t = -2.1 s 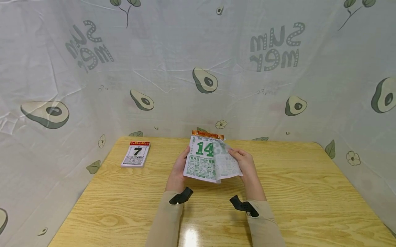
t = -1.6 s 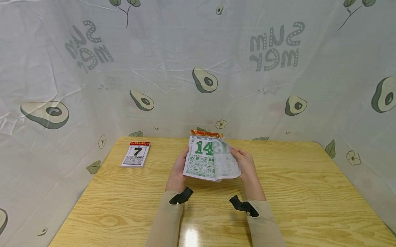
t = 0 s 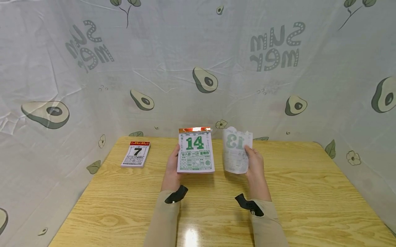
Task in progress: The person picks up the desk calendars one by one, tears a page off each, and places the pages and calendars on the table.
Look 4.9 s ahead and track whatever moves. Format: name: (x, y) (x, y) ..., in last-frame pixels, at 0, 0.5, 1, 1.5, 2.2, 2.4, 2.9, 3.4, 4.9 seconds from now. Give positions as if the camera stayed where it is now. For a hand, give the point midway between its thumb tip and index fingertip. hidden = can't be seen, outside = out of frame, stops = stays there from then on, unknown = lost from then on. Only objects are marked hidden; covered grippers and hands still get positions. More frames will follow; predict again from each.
large green-print tear-off calendar: (196, 151) (199, 151) (204, 151) (209, 153) (222, 158) (224, 159) (231, 162) (239, 162) (256, 163)
green calendar page numbered 13: (236, 151) (238, 150) (242, 149) (253, 151) (270, 156) (275, 157) (286, 158) (295, 158) (305, 168)
left hand: (186, 141) (189, 141) (194, 142) (199, 142) (211, 147) (213, 147) (220, 150) (228, 149) (245, 150)
right hand: (249, 144) (250, 143) (255, 143) (266, 144) (284, 148) (289, 150) (299, 153) (308, 154) (294, 169)

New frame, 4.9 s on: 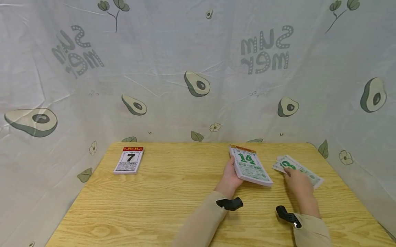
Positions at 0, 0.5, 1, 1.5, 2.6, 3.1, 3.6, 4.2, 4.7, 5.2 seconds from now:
large green-print tear-off calendar: (250, 165) (251, 164) (253, 163) (253, 164) (257, 163) (258, 163) (254, 164) stops
left hand: (239, 153) (240, 152) (245, 151) (243, 155) (242, 154) (243, 153) (239, 151) (230, 147) (215, 148) (193, 142)
right hand: (288, 171) (281, 170) (281, 168) (280, 163) unknown

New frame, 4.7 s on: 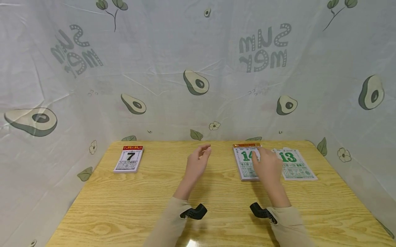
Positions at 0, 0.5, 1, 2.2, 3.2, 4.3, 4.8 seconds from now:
left hand: (214, 146) (192, 141) (163, 137) (122, 151) (110, 159) (114, 154) (116, 154)
right hand: (258, 149) (242, 150) (218, 159) (176, 163) (165, 156) (160, 153) (154, 155)

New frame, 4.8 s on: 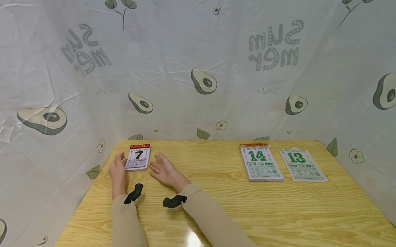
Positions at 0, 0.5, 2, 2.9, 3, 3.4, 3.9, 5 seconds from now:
small red-topped tear-off calendar: (138, 157) (140, 158) (146, 157) (156, 147) (157, 147) (164, 142) (176, 139) (199, 143)
left hand: (123, 153) (124, 156) (139, 155) (148, 147) (149, 146) (156, 141) (168, 137) (190, 142)

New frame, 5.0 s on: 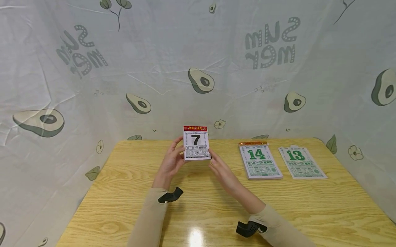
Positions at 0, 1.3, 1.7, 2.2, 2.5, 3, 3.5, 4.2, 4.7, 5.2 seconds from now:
small red-topped tear-off calendar: (197, 143) (202, 149) (203, 151) (201, 151) (203, 151) (203, 151) (203, 151) (206, 151) stops
left hand: (188, 141) (193, 143) (194, 144) (194, 144) (194, 143) (194, 143) (195, 143) stops
right hand: (214, 154) (220, 155) (210, 152) (201, 160) (202, 164) (204, 165) (204, 164) (205, 165) (206, 164) (208, 162)

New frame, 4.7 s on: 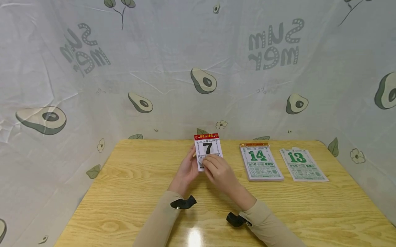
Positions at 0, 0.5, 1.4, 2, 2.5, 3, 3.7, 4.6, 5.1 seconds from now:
small calendar page numbered 7: hidden hidden (208, 154) (209, 150) (209, 149) (209, 149) (208, 149) (210, 147) (211, 146)
right hand: (207, 164) (209, 163) (211, 160) (216, 155) (216, 155) (216, 157) (216, 157) (220, 155) (222, 154)

